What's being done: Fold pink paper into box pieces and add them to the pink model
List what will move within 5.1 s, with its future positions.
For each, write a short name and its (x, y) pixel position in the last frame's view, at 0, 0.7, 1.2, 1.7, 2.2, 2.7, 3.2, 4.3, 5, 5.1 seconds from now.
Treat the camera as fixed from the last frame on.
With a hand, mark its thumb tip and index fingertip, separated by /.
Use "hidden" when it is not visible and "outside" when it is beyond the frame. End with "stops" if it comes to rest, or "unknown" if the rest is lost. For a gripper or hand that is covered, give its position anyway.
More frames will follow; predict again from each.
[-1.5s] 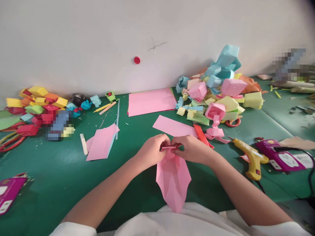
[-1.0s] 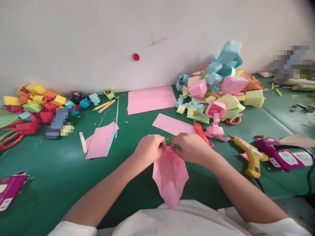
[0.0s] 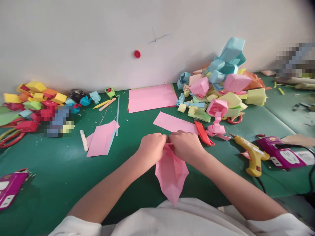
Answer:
pink folded paper box: (172, 172) (169, 172) (174, 171) (173, 169) (172, 166) (175, 163) (177, 160) (171, 132) (167, 134) (166, 134)
left hand: (159, 145)/(162, 147) (159, 145)/(160, 148) (160, 145)/(159, 148) (159, 143)/(158, 148) (156, 144)/(156, 148) (155, 142)/(154, 148) (165, 139)/(163, 135) (160, 145)/(157, 134) (153, 129)/(153, 135) (152, 125)/(153, 128)

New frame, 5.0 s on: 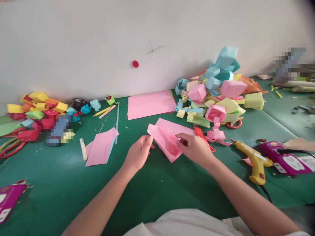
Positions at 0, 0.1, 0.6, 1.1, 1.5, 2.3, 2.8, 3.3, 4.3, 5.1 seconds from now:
pink folded paper box: (166, 142) (165, 141) (164, 146) (168, 149) (170, 145) (173, 150) (175, 154) (175, 158) (179, 150) (178, 149)
left hand: (152, 137)/(153, 143) (151, 133)/(152, 135) (156, 131)/(156, 131) (162, 133)/(160, 123) (158, 133)/(158, 124) (167, 141)/(176, 126) (169, 144)/(168, 148) (169, 146)/(165, 153) (173, 150)/(177, 148) (164, 140)/(163, 141)
right hand: (180, 142)/(176, 140) (179, 143)/(174, 139) (177, 141)/(172, 140) (176, 144)/(168, 144) (182, 139)/(173, 139) (174, 143)/(174, 138) (177, 145)/(178, 148) (177, 147)/(182, 152) (185, 144)/(185, 146) (184, 143)/(186, 145)

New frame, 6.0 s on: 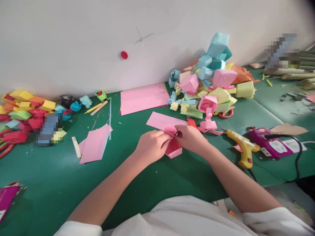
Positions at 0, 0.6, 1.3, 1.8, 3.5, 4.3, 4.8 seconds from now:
pink folded paper box: (173, 144) (172, 143) (173, 141) (171, 142) (167, 146) stops
left hand: (168, 139)/(172, 139) (167, 136)/(167, 137) (163, 135)/(163, 137) (164, 134)/(156, 126) (162, 141)/(164, 143) (164, 140)/(162, 142) (159, 141)/(166, 145)
right hand: (177, 136)/(178, 138) (178, 137)/(178, 138) (180, 137)/(170, 131) (174, 136)/(170, 134) (174, 142)/(173, 142) (173, 140)/(173, 140) (175, 140)/(170, 142)

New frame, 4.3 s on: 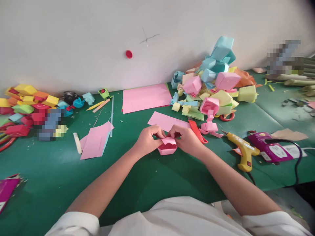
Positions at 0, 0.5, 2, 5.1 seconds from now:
left hand: (165, 140)/(162, 142) (160, 141)/(167, 145) (162, 142)/(163, 148) (159, 146)/(157, 145)
right hand: (174, 140)/(174, 140) (176, 141)/(171, 142) (175, 140)/(173, 144) (164, 140)/(161, 142)

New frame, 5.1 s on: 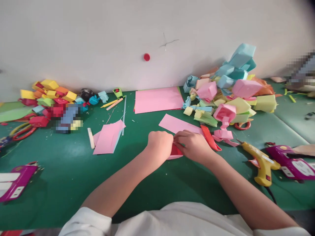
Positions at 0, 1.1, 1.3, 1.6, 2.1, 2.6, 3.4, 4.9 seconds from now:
pink folded paper box: (176, 151) (181, 142) (182, 140) (181, 137) (178, 135) (144, 132) (101, 132) (106, 127)
left hand: (171, 148)/(168, 146) (181, 140)/(183, 124) (183, 151)/(187, 123) (181, 145)/(185, 126) (180, 145)/(180, 124) (144, 136)/(140, 127) (106, 132)/(96, 132) (164, 157)/(171, 143)
right hand: (177, 143)/(173, 144) (185, 135)/(179, 133) (187, 132)/(182, 131) (190, 131)/(184, 127) (197, 125)/(188, 125) (182, 132)/(178, 131) (179, 139)/(173, 138) (179, 139)/(173, 137)

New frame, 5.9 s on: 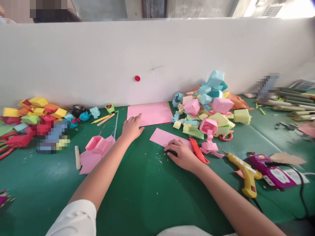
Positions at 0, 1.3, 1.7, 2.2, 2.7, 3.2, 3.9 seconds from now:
large pink paper sheet: (150, 114) (137, 164) (142, 166) (139, 168) (140, 166) (143, 168) (143, 168)
left hand: (143, 127)/(142, 114) (158, 176)/(160, 181) (167, 199)/(180, 180) (154, 176)/(164, 168) (151, 169)/(153, 156) (124, 161)/(117, 150) (121, 166)/(114, 152)
right hand: (170, 154)/(165, 152) (170, 154)/(164, 151) (170, 154)/(163, 151) (171, 154)/(163, 152) (166, 173)/(164, 174) stops

